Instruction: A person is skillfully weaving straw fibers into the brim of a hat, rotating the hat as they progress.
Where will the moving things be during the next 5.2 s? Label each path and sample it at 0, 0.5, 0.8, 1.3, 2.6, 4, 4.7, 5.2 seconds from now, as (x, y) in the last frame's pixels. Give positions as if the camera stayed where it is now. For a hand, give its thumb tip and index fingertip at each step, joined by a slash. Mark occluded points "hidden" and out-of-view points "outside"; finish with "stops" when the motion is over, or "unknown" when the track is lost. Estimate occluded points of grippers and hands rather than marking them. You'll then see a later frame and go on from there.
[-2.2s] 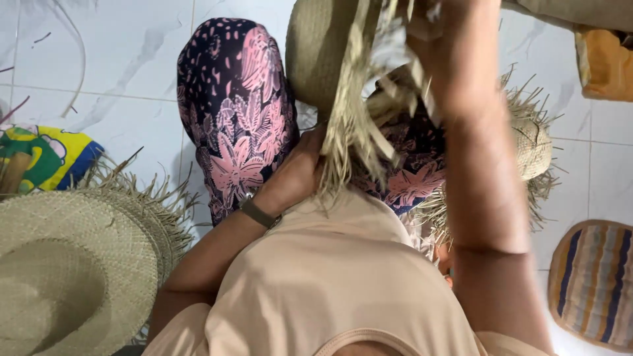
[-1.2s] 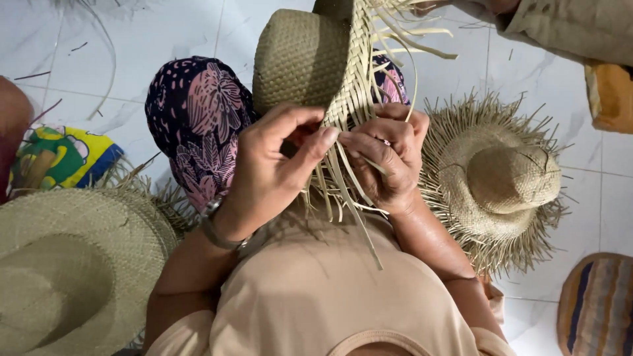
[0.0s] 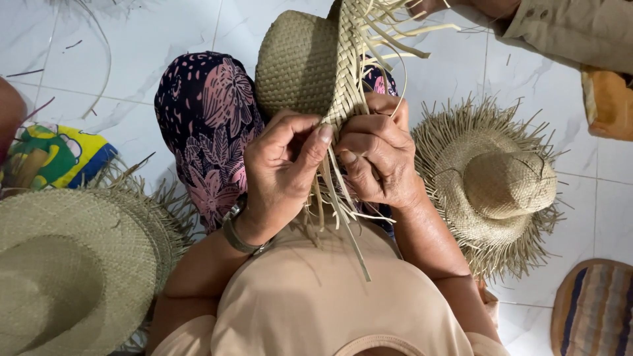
left hand: (325, 131)/(329, 127) (318, 139)/(321, 120) (315, 138)/(320, 134) (314, 134)/(319, 139) (315, 147)/(323, 145) (307, 138)/(313, 143) (323, 132)/(326, 134) (329, 136)/(332, 138)
right hand: (341, 153)/(337, 149) (336, 151)/(337, 152) (329, 161)/(323, 153) (331, 161)/(321, 155) (325, 169)/(321, 170) (330, 176)/(320, 170) (339, 144)/(333, 141) (350, 142)/(348, 136)

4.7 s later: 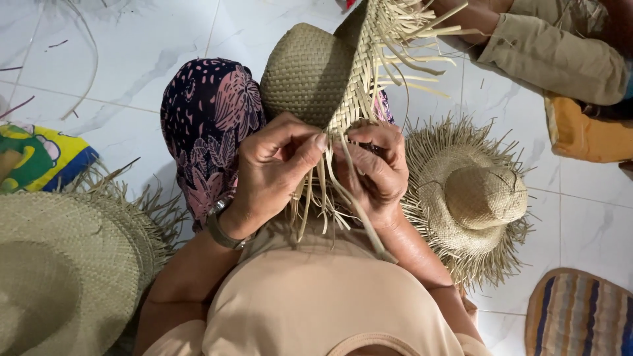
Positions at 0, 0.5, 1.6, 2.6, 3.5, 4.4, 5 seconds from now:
unfinished woven straw hat: (332, 75) (332, 76) (326, 74) (334, 77) (332, 79) (338, 78) (318, 72)
left hand: (322, 141)/(325, 144) (328, 145)/(331, 148) (323, 141)/(323, 102) (337, 147)/(337, 146) (335, 156)/(335, 150) (332, 171)/(340, 150) (334, 150)/(340, 126)
right hand: (336, 154)/(331, 151) (348, 152)/(345, 147) (343, 163)/(344, 152) (346, 162)/(343, 159) (340, 176)/(340, 174) (460, 213)/(474, 214) (349, 141)/(346, 141)

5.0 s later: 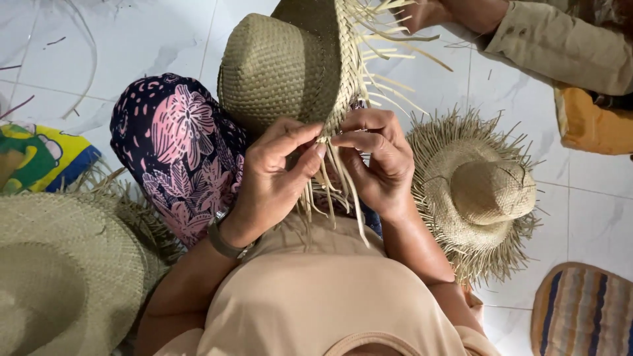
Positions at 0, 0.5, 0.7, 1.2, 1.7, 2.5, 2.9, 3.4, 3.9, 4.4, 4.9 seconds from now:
left hand: (322, 152)/(327, 127) (327, 137)/(329, 133) (326, 137)/(327, 136) (319, 142)/(324, 143) (316, 152)/(319, 144) (313, 146)/(315, 144) (314, 157)/(313, 144) (312, 150)/(315, 147) (312, 148)/(313, 148) (309, 162)/(311, 146) (313, 169)/(315, 147)
right hand: (338, 141)/(335, 142) (345, 153)/(332, 150) (341, 155)/(331, 153) (336, 162)/(355, 178) (328, 167)/(325, 161) (331, 161)/(329, 166) (323, 163)/(328, 162) (325, 167)/(318, 165) (320, 170)/(321, 176) (309, 165)/(306, 167) (314, 174)/(307, 170)

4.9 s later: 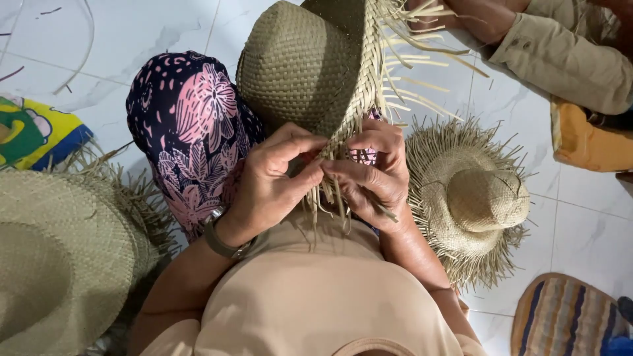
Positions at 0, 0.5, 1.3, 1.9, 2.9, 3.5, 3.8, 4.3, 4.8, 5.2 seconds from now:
left hand: (328, 166)/(332, 144) (324, 153)/(328, 151) (320, 162)/(321, 151) (321, 155)/(323, 151) (345, 115)/(347, 125) (336, 127)/(341, 133) (339, 140)/(345, 134) (334, 129)/(340, 130) (332, 126)/(339, 124) (327, 137)/(333, 121)
right hand: (330, 172)/(324, 167) (334, 170)/(331, 169) (330, 172)/(332, 167) (334, 171)/(328, 171) (366, 115)/(373, 114) (351, 147)/(349, 134) (350, 151)/(345, 142) (351, 147)/(340, 143) (344, 154)/(344, 153) (334, 154)/(335, 147)

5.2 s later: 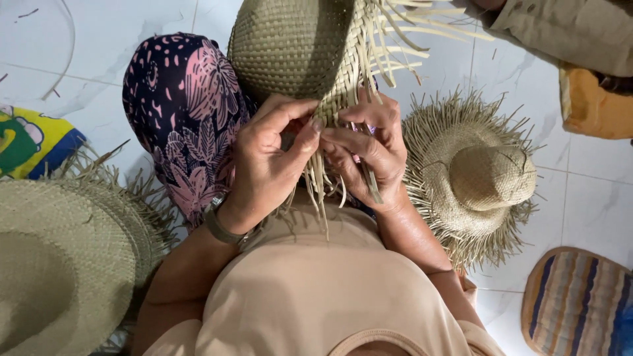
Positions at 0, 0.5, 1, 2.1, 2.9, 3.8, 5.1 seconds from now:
unfinished woven straw hat: (310, 49) (312, 40) (309, 45) (316, 45) (319, 43) (321, 42) (293, 41)
left hand: (318, 122)/(324, 105) (322, 126)/(327, 115) (323, 123)/(326, 119) (318, 107)/(316, 118) (323, 90)/(310, 110) (344, 57)/(307, 80) (317, 93)/(294, 96)
right hand: (327, 140)/(327, 132) (332, 144)/(327, 138) (334, 139)/(327, 141) (306, 153)/(306, 153) (305, 155)/(304, 151) (295, 155)/(300, 151) (299, 129)/(300, 125)

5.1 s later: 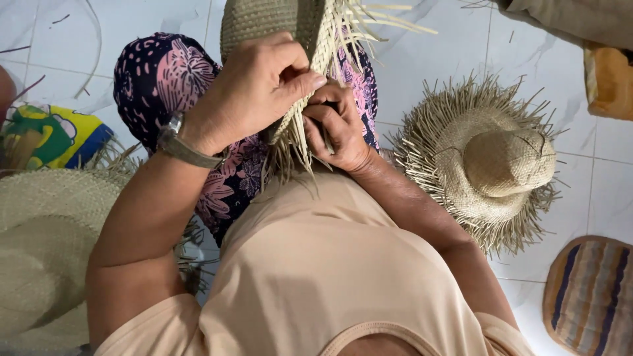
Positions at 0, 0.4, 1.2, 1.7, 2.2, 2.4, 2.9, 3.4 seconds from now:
unfinished woven straw hat: (295, 30) (299, 29) (310, 53) (324, 59) (324, 57) (324, 54) (317, 58) (309, 62)
left hand: (319, 77)/(297, 82) (312, 59)/(302, 74) (324, 126)/(319, 123) (343, 119)/(338, 125) (331, 129)/(323, 116) (325, 133)/(323, 112) (315, 127)/(320, 99) (312, 135)/(321, 102)
right hand: (307, 117)/(307, 113) (307, 119)/(308, 115) (311, 151)/(319, 153) (304, 158)/(315, 157) (309, 160)/(316, 156) (308, 157)/(323, 160) (333, 136)/(328, 125) (320, 133)/(326, 121)

